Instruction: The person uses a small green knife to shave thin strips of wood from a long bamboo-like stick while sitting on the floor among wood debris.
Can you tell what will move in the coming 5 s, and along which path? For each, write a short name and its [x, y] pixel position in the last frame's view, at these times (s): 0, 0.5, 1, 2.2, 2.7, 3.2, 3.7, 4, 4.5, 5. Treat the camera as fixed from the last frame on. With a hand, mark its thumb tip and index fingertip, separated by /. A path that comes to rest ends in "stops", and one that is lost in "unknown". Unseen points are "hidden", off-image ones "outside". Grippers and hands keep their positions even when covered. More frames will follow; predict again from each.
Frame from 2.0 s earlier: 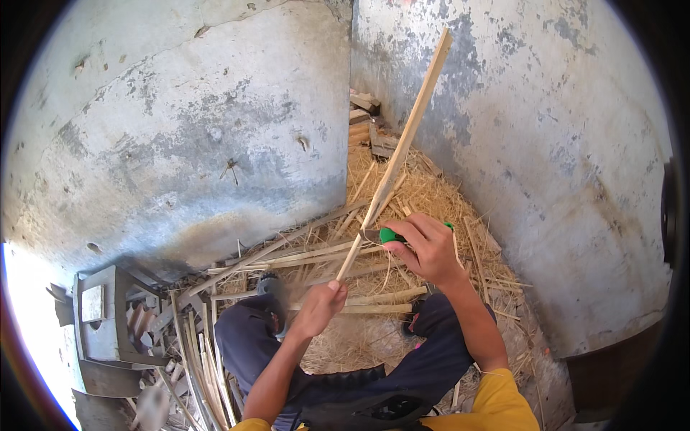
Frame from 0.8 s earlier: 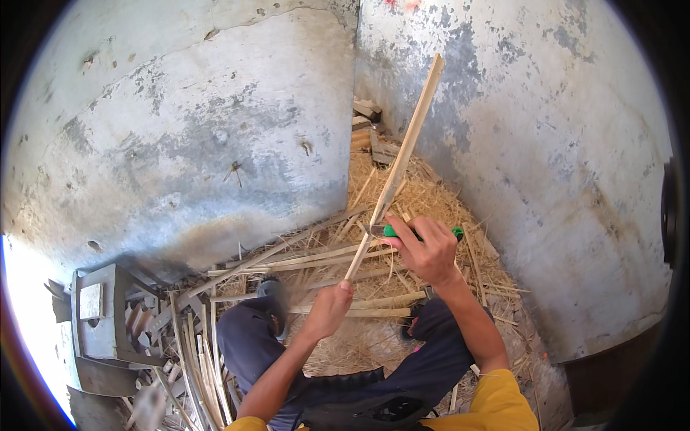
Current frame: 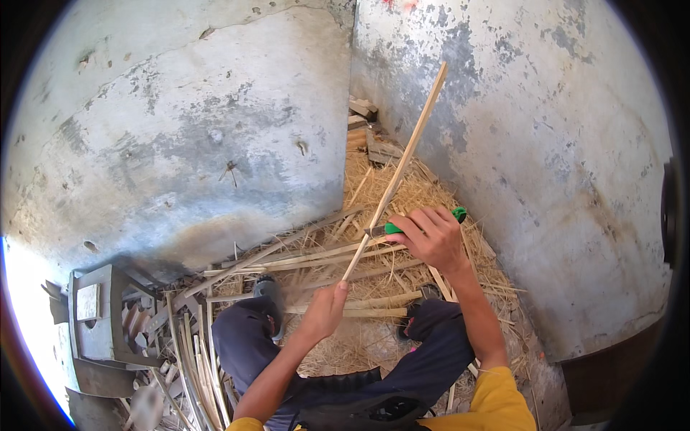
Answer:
long bamboo strip: [385, 201] [400, 208] [393, 201] [385, 189] [384, 195] [347, 215] [347, 227] [376, 230] [384, 229] [380, 236]
small green knife: [410, 224] [427, 216] [421, 210] [408, 243] [419, 237] [384, 255] [387, 251] [382, 255] [395, 247] [388, 254]
left hand: [345, 283]/[341, 298] [353, 287]/[349, 302] [352, 283]/[350, 296] [338, 276]/[330, 283] [347, 281]/[338, 282] [328, 270]/[347, 266] [337, 267]/[347, 277] [346, 273]/[354, 276] [339, 267]/[358, 287] [338, 265]/[342, 294]
right hand: [389, 237]/[396, 219] [409, 233]/[415, 217] [400, 230]/[410, 211] [393, 252]/[391, 243] [384, 241]/[382, 227] [354, 266]/[348, 253] [374, 257]/[372, 244] [364, 252]/[370, 235] [364, 250]/[369, 246] [358, 258]/[358, 253]

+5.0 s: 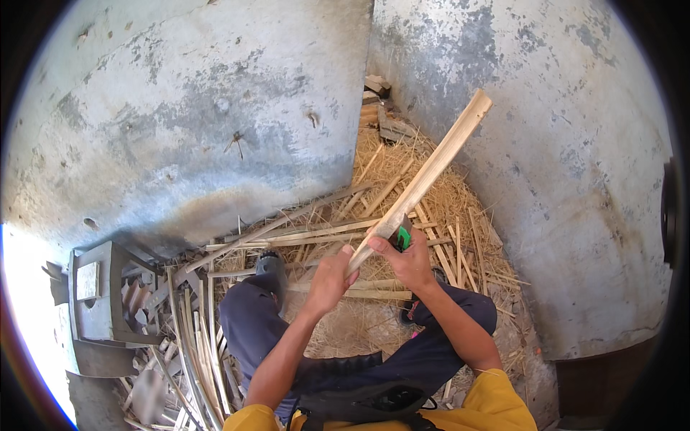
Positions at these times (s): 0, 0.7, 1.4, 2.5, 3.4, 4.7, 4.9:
long bamboo strip: [395, 217] [409, 211] [383, 205] [374, 202] [371, 201] [380, 220] [379, 221]
small green knife: [402, 237] [415, 231] [412, 228] [375, 247] [372, 244] [403, 228] [403, 230]
left hand: [348, 245]/[350, 277] [332, 242]/[374, 283] [353, 251]/[359, 270] [356, 253]/[347, 254] [353, 252]/[345, 251] [356, 254]/[358, 250] [354, 253]/[354, 251]
right hand: [370, 239]/[370, 233] [386, 236]/[382, 228] [394, 230]/[390, 222] [366, 251]/[378, 246] [364, 244]/[367, 240] [375, 230]/[374, 230] [373, 232]/[374, 231]

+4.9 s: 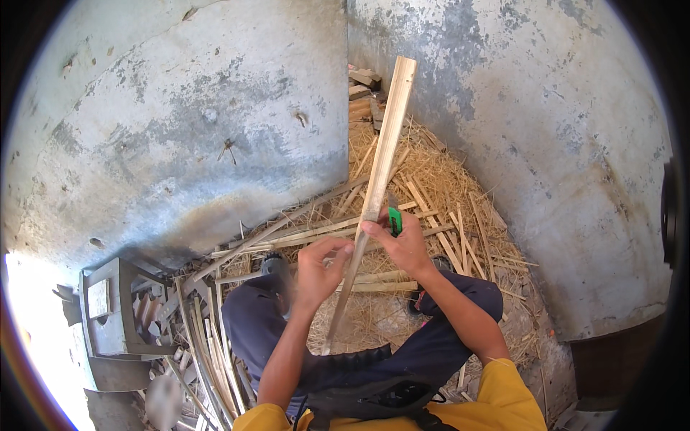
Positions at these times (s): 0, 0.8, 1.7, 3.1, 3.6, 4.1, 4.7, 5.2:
long bamboo strip: [371, 213] [363, 219] [362, 215] [362, 184] [363, 185] [370, 184] [375, 184] [379, 187]
left hand: [349, 247]/[349, 246] [349, 247]/[346, 241] [346, 254]/[347, 253] [344, 245]/[354, 250] [345, 247]/[346, 245] [348, 249]/[350, 250] [354, 248]/[355, 256] [355, 250]/[357, 271]
right hand: [364, 225]/[366, 224] [358, 229]/[365, 225] [358, 233]/[361, 225] [388, 217]/[390, 200] [366, 235]/[370, 217] [367, 232]/[371, 211] [371, 221]/[377, 204] [373, 222]/[383, 209]

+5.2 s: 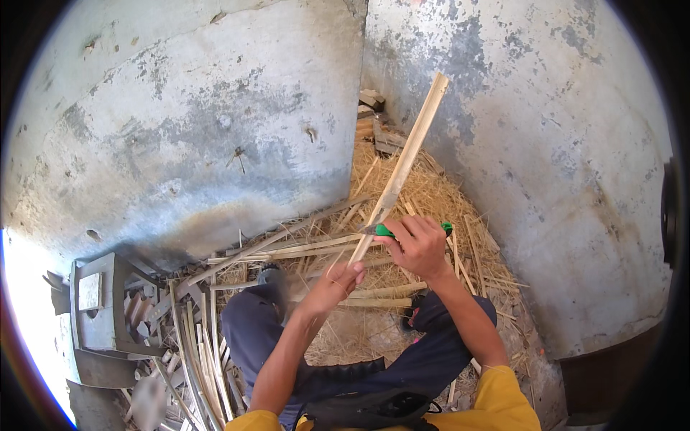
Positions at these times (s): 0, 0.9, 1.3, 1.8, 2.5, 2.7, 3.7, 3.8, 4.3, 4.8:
small green knife: [396, 230] [399, 207] [400, 208] [400, 209] [402, 212] [402, 212] [387, 230] [387, 234] [385, 238] [436, 229]
left hand: [359, 263]/[359, 284] [361, 261]/[357, 273] [365, 265]/[358, 275] [365, 263]/[358, 273] [367, 267]/[364, 272] [362, 263]/[360, 267] [361, 255]/[355, 272] [362, 255]/[356, 273] [358, 256]/[354, 270] [349, 257]/[352, 256]
right hand: [378, 237]/[389, 226] [389, 232]/[388, 212] [395, 233]/[389, 214] [392, 233]/[392, 215] [399, 232]/[394, 216] [392, 232]/[387, 214] [375, 229]/[385, 222] [374, 232]/[383, 226] [370, 235]/[380, 232] [409, 226]/[409, 219]

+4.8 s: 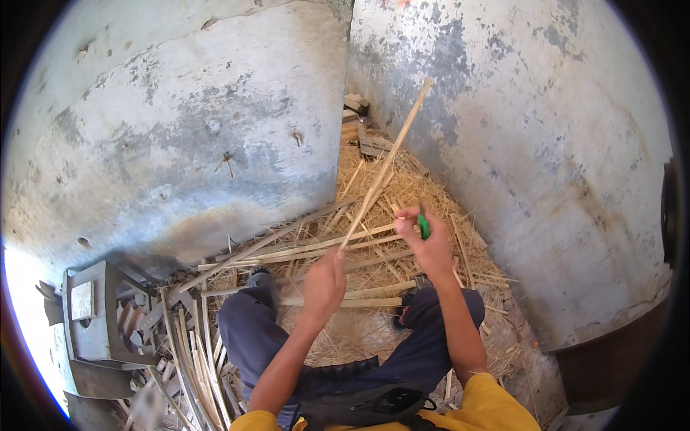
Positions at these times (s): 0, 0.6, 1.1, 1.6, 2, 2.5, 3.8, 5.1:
long bamboo strip: [369, 198] [372, 201] [380, 204] [385, 200] [366, 196] [368, 201] [379, 201] [386, 200]
small green knife: [423, 224] [381, 232] [402, 221] [407, 218] [413, 217] [366, 243] [374, 243] [391, 219]
left hand: [340, 254]/[342, 254] [345, 258]/[342, 264] [346, 259]/[352, 263] [350, 259]/[364, 273] [339, 255]/[343, 266] [340, 257]/[339, 269] [347, 260]/[349, 275] [350, 260]/[350, 276]
right hand: [397, 222]/[397, 215] [369, 228]/[372, 228] [374, 231]/[374, 234] [378, 231]/[374, 232] [392, 222]/[395, 204] [359, 249]/[365, 238] [367, 244]/[372, 235] [390, 224]/[397, 210]

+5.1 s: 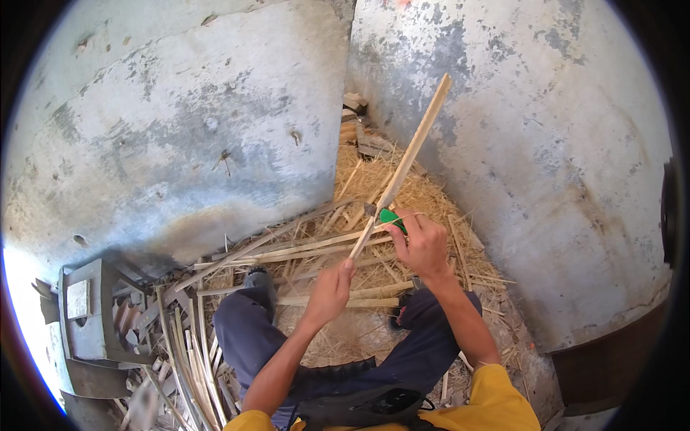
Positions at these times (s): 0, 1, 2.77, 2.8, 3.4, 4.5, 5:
long bamboo strip: [385, 200] [376, 199] [265, 178] [249, 163] [268, 221] [308, 244] [308, 244]
small green knife: [390, 220] [382, 243] [464, 198] [463, 198] [453, 203] [424, 238] [370, 265]
left hand: [348, 260]/[348, 277] [344, 260]/[344, 271] [290, 229]/[300, 238] [284, 225]/[295, 233] [248, 214]/[264, 209] [304, 289]/[296, 289] [384, 372]/[381, 361]
right hand: [389, 225]/[396, 210] [378, 249]/[374, 254] [452, 191]/[451, 183] [450, 193]/[450, 184] [443, 203]/[442, 194] [420, 242]/[416, 235] [376, 270]/[375, 268]

